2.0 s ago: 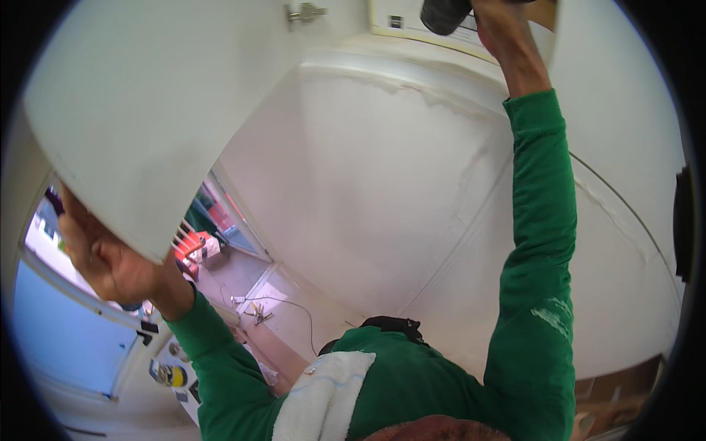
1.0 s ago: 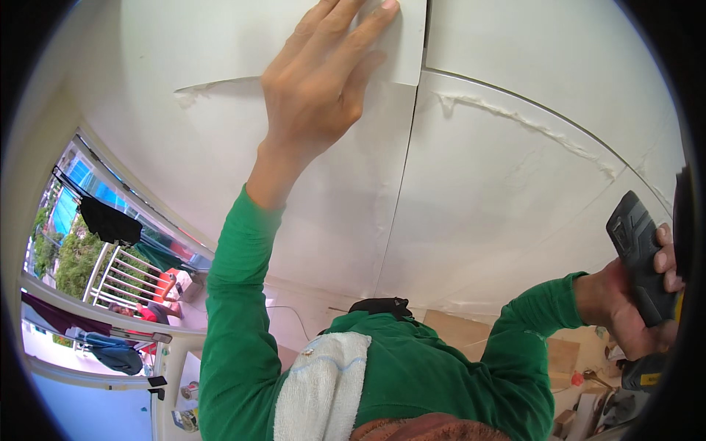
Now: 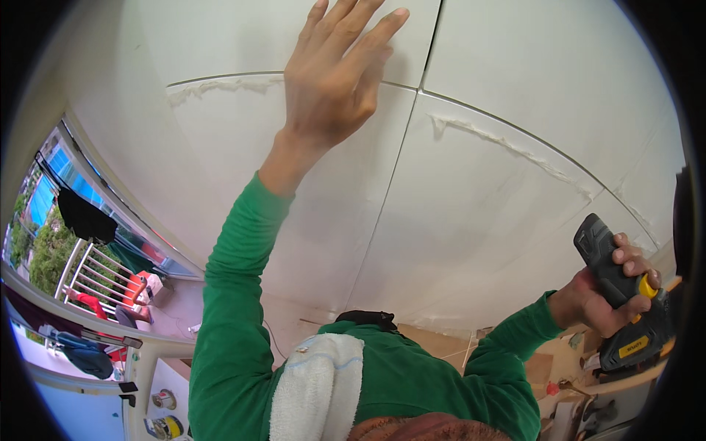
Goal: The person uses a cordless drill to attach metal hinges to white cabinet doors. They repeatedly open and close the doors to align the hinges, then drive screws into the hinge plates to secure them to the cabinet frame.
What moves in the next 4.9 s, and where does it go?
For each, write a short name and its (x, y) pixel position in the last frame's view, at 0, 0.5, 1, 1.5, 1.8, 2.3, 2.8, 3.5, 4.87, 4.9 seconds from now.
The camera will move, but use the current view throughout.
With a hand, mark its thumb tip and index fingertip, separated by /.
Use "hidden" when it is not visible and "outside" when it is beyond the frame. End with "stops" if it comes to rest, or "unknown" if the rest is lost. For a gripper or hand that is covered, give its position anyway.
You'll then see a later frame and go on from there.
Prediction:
gray and yellow cordless drill: (633, 303) (636, 281) (625, 306) (621, 315) (627, 312) (642, 305) (629, 333) (559, 340) (305, 374) (307, 374)
white cabinet door: (281, 33) (284, 49) outside hidden outside stops
left hand: (385, 50)/(406, 18) (405, 17)/outside (369, 7)/outside unknown
right hand: (642, 312)/(646, 272) (645, 275)/(644, 239) (625, 298)/(634, 265) (615, 308)/(629, 272) (627, 301)/(633, 268) (644, 303)/(642, 260) (640, 339)/(634, 272) (527, 346)/(525, 287) (540, 264)/(557, 257) (549, 248)/(564, 243)

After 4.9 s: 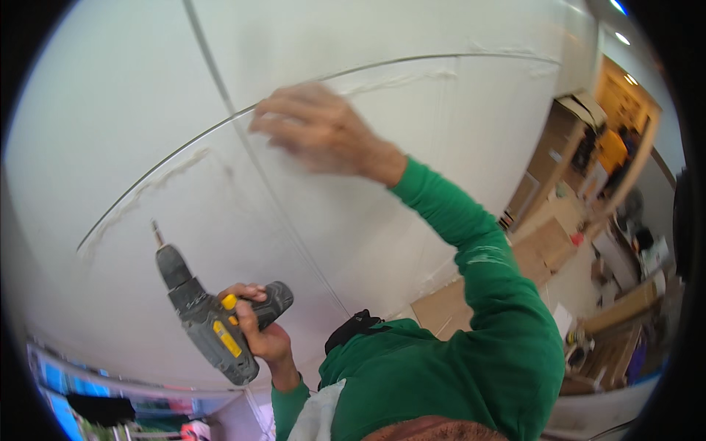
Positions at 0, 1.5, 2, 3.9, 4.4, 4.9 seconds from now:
gray and yellow cordless drill: (221, 324) (228, 314) (220, 324) (257, 210) (327, 41) (340, 33)
white cabinet door: (325, 33) (325, 33) (325, 33) hidden (599, 64) (551, 28)
left hand: (240, 304)/(242, 292) (246, 300)/(245, 288) (243, 310)/(242, 293) (288, 218)/(312, 231) (355, 30)/(363, 37) (367, 20)/(374, 27)

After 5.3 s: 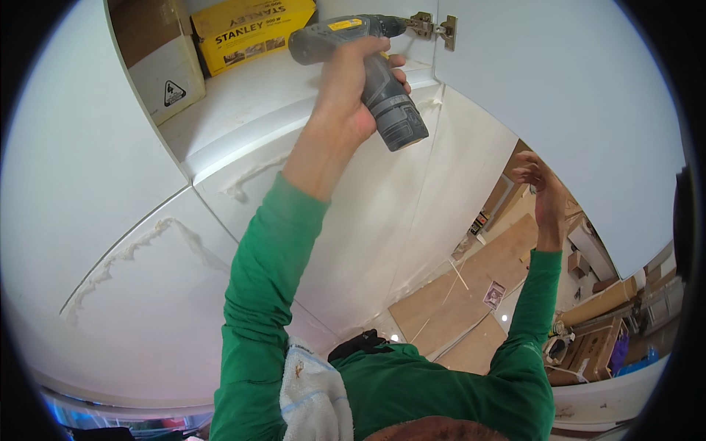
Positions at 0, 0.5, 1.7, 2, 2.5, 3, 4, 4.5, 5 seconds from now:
gray and yellow cordless drill: (355, 52) (349, 50) (345, 52) (350, 52) (348, 52) outside hidden hidden hidden
left hand: (386, 44)/(388, 50) (372, 34)/(365, 37) (359, 22)/(353, 31) (364, 19)/(361, 31) (356, 13)/(358, 28) outside unknown
right hand: (541, 158)/(525, 156) (440, 122)/(443, 103) (389, 107)/(402, 74) (392, 108)/(404, 76) (391, 109)/(403, 76) (388, 111)/(398, 80) unknown

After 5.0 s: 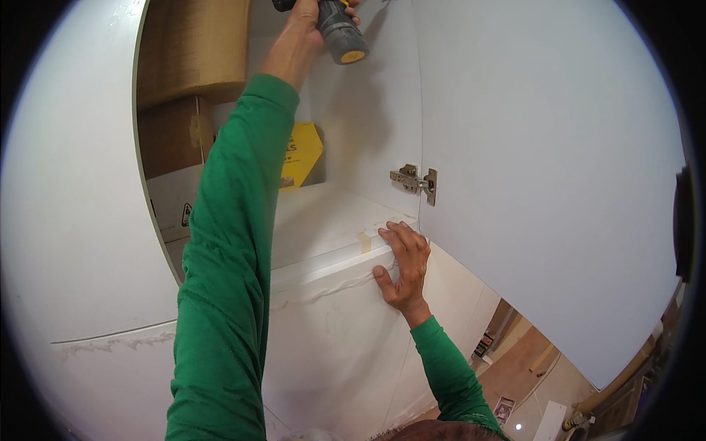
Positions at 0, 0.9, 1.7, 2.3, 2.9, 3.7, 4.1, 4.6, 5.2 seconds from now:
gray and yellow cordless drill: (333, 20) (316, 22) (297, 22) hidden hidden hidden hidden outside outside
white cabinet door: (557, 171) (557, 171) (557, 171) (433, 125) (289, 108) (286, 195) (310, 231) stops
left hand: outside outside outside/(323, 2) unknown
right hand: (375, 265)/(385, 232) (373, 263)/(382, 231) (459, 303)/(493, 282) (396, 357)/(425, 310) (309, 304)/(303, 275) (295, 289)/(289, 265) (275, 298)/(268, 281) (268, 361)/(258, 352) (305, 328)/(326, 295)

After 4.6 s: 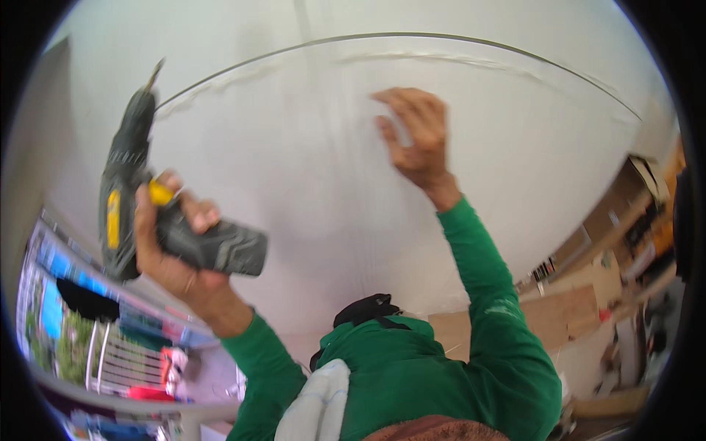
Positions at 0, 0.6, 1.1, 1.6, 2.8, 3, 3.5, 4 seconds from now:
gray and yellow cordless drill: (143, 209) (149, 201) (163, 186) (223, 138) (307, 202) (337, 218) (364, 225) (373, 239)
white cabinet door: (463, 20) (463, 20) (463, 20) (463, 20) (463, 20) (463, 20) outside outside
left hand: (136, 199)/(151, 174) (150, 188)/(162, 162) (172, 174)/(193, 153) (228, 131)/(255, 122) (330, 218)/(326, 170) (355, 236)/(364, 186) (365, 258)/(398, 197) (378, 267)/(407, 213)
right hand: (384, 118)/(379, 98) (438, 74)/(465, 40) outside (462, 26)/outside (507, 55)/(521, 27) (475, 11)/outside (253, 32)/(190, 33) (259, 27)/(224, 49)

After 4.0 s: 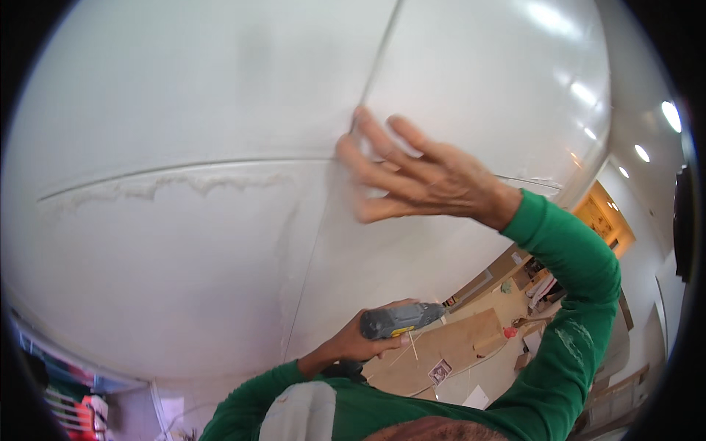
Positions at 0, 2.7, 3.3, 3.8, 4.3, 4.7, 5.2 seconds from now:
gray and yellow cordless drill: (397, 321) (384, 333) (389, 336) (393, 319) (410, 273) (430, 181) (450, 154)
white cabinet door: (480, 83) (588, 224) (575, 228) stops
left hand: (409, 339)/(416, 302) (395, 353)/(390, 349) (396, 355)/(397, 348) (405, 346)/(395, 321) (424, 300)/(420, 281) (464, 179)/(460, 189) (479, 150)/(468, 156)
right hand: (382, 160)/(360, 180) (641, 314)/(653, 314) (425, 340)/(415, 322) (436, 322)/(425, 293) (468, 266)/(445, 232) (480, 184)/(463, 176) (453, 214)/(477, 182)

